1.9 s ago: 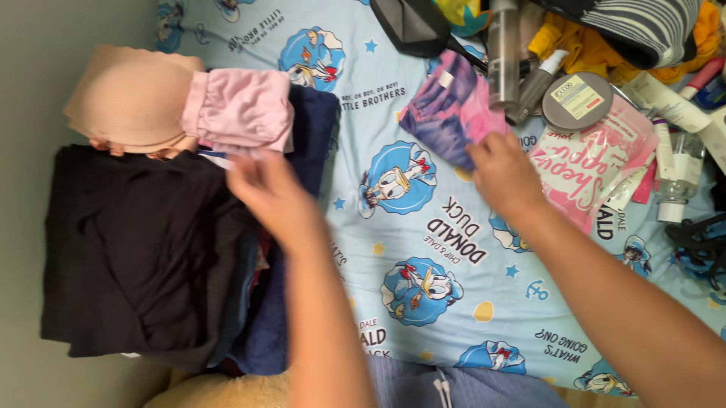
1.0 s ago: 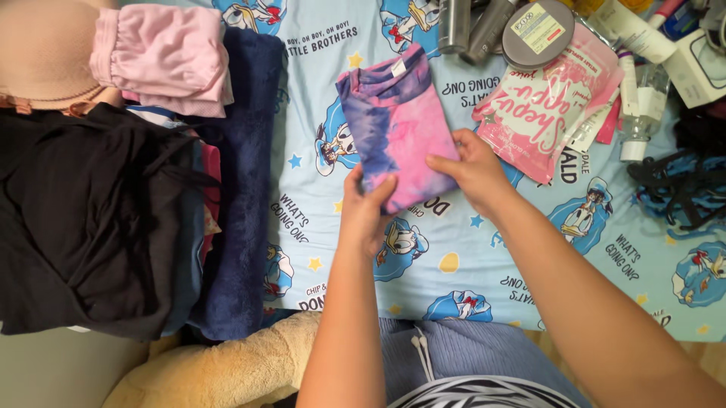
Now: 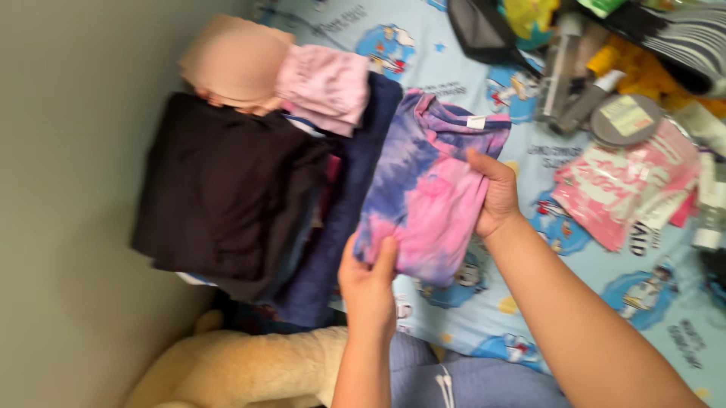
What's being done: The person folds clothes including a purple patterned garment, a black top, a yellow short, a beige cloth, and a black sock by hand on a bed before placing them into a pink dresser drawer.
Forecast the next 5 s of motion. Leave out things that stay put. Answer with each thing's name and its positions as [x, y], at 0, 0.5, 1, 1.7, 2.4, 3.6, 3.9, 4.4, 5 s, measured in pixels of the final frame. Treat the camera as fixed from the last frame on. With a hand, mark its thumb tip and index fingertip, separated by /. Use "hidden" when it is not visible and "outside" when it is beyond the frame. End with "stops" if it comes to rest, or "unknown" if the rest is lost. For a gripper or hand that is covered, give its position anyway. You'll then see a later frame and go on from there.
pink and purple tie-dye shirt: [431, 189] outside outside [531, 278] stops
left hand: [391, 240]/[381, 223] [185, 273]/[158, 270] [266, 260]/[218, 232] [369, 246]/[354, 206] [600, 313]/[594, 270] outside outside outside outside
right hand: [471, 145]/[435, 139] [253, 169]/[263, 138] [234, 222]/[201, 184] [498, 235]/[519, 203] [658, 329]/[688, 301] outside outside outside outside

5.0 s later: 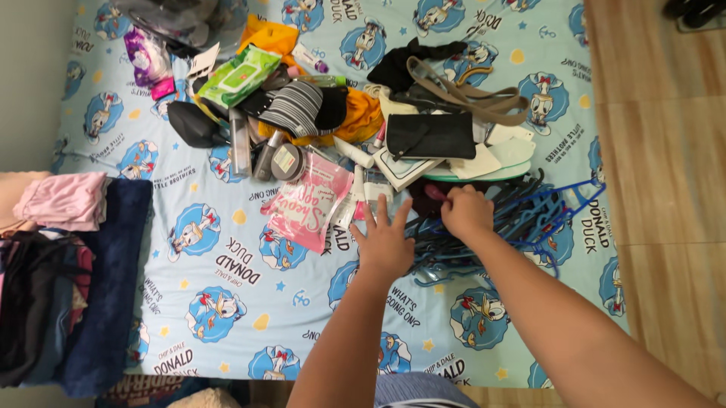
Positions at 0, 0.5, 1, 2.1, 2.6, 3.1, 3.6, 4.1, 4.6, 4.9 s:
black underwear with maroon waistband: [431, 197] [435, 201] [425, 196] [363, 263] [345, 280] [358, 286] [347, 280] [330, 287] [324, 266] [362, 290]
left hand: [411, 245]/[407, 199] [426, 232]/[412, 197] [392, 212]/[352, 167] [270, 333]/[265, 301] [249, 341]/[241, 319] [248, 379]/[261, 344] [233, 364]/[240, 351] [186, 370]/[184, 359] [137, 365]/[127, 361] outside/[277, 377]
right hand: [446, 204]/[450, 199] [447, 199]/[448, 192] [408, 204]/[387, 154] [426, 286]/[395, 253] [409, 322]/[377, 274] [413, 285]/[402, 262] [409, 308]/[389, 290] [412, 275]/[417, 263] [425, 275]/[425, 267] [350, 316]/[345, 299]

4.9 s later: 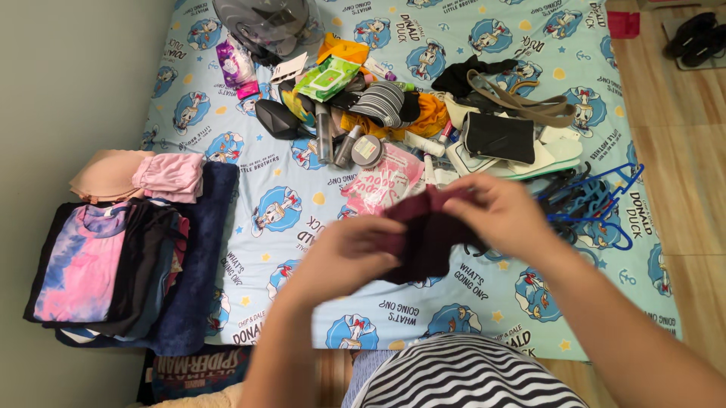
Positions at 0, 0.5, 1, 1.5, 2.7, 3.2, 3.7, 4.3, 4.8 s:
black underwear with maroon waistband: [425, 236] [411, 235] [416, 248] [376, 211] [319, 212] [309, 183] [321, 221] [300, 229] [240, 237]
left hand: [391, 262]/[401, 234] [422, 238]/[422, 227] [420, 258]/[405, 249] [354, 214]/[342, 201] [309, 220]/[291, 211] [294, 199]/[279, 184] [297, 258]/[304, 234] [277, 224]/[279, 216] [233, 243]/[237, 229]
right hand: [450, 207]/[445, 195] [432, 232]/[412, 210] [438, 229]/[417, 204] [422, 190]/[415, 182] [348, 226]/[365, 214] [338, 199]/[350, 185] [353, 257]/[351, 238] [352, 217]/[350, 206] [279, 245]/[283, 213]

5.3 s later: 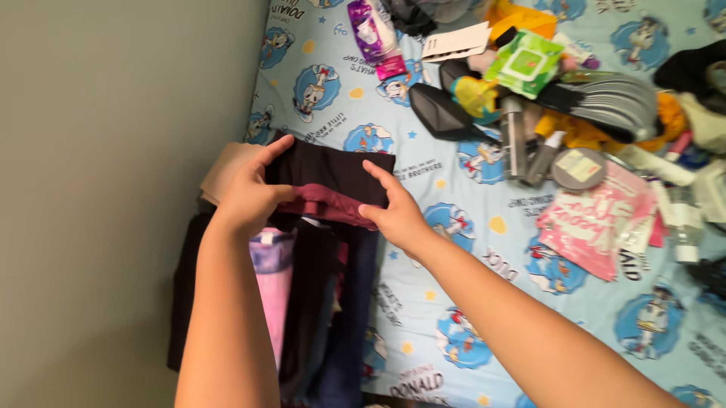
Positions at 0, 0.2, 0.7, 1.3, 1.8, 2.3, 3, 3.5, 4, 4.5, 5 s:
black underwear with maroon waistband: [329, 184] [324, 191] [230, 146] stops
left hand: [291, 195]/[291, 140] [290, 199]/[288, 153] [325, 184]/[323, 133] outside unknown
right hand: [362, 211]/[364, 163] [353, 211]/[356, 168] [408, 206]/[427, 159] outside unknown

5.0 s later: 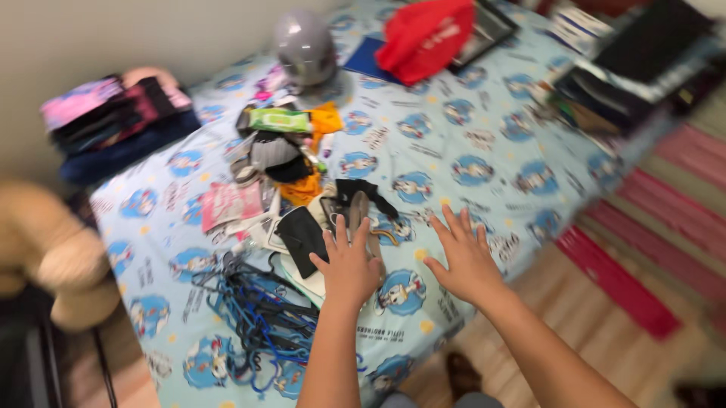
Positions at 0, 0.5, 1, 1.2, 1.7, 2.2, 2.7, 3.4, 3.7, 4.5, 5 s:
black and white striped bra: [278, 155] [278, 155] [278, 155] [278, 155] [278, 155] [287, 143] [302, 161] [303, 196] [306, 198] [378, 153] [542, 112]
left hand: [376, 265]/[366, 221] [330, 255]/[305, 222] [292, 225]/[273, 201] [286, 201]/[272, 186] [273, 185]/[260, 182] [291, 151]/[287, 162] [284, 137]/[288, 146] [263, 174]/[265, 176] [275, 180]/[262, 178] [362, 170]/[354, 142] [510, 128]/[505, 97]
right hand: [428, 262]/[434, 219] [376, 231]/[368, 194] [335, 207]/[324, 176] [328, 200]/[318, 171] [317, 189]/[307, 166] [310, 178]/[310, 155] [320, 164]/[308, 136] [311, 175]/[300, 166] [318, 203]/[310, 167] [414, 181]/[390, 155] [545, 136]/[576, 97]

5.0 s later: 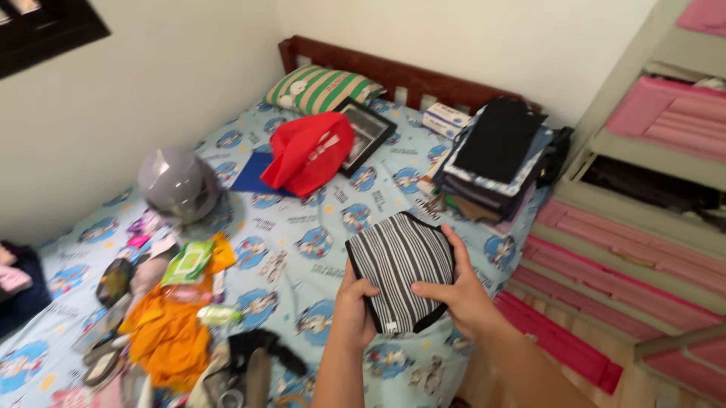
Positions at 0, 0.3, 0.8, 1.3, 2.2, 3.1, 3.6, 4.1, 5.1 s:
black and white striped bra: [399, 273] [458, 225] [466, 191] [490, 138] [486, 116] [507, 113] hidden hidden hidden
orange-yellow garment: [170, 337] [170, 337] [170, 337] [170, 337] [170, 337] [170, 337] [170, 337] [170, 337] [165, 303]
left hand: [374, 288]/[368, 238] [441, 239]/[421, 224] [450, 200]/[435, 192] [460, 136]/[458, 138] [467, 117]/[456, 120] [410, 145]/[386, 132] [274, 268]/[237, 269] [209, 366]/[198, 370] [202, 341]/[167, 328]
right hand: [416, 290]/[442, 227] [463, 252]/[485, 193] [484, 195]/[488, 191] [502, 148]/[507, 148] [501, 124]/[527, 138] [432, 141]/[446, 119] [311, 260]/[302, 235] [238, 338]/[221, 322] [220, 293]/[209, 282]

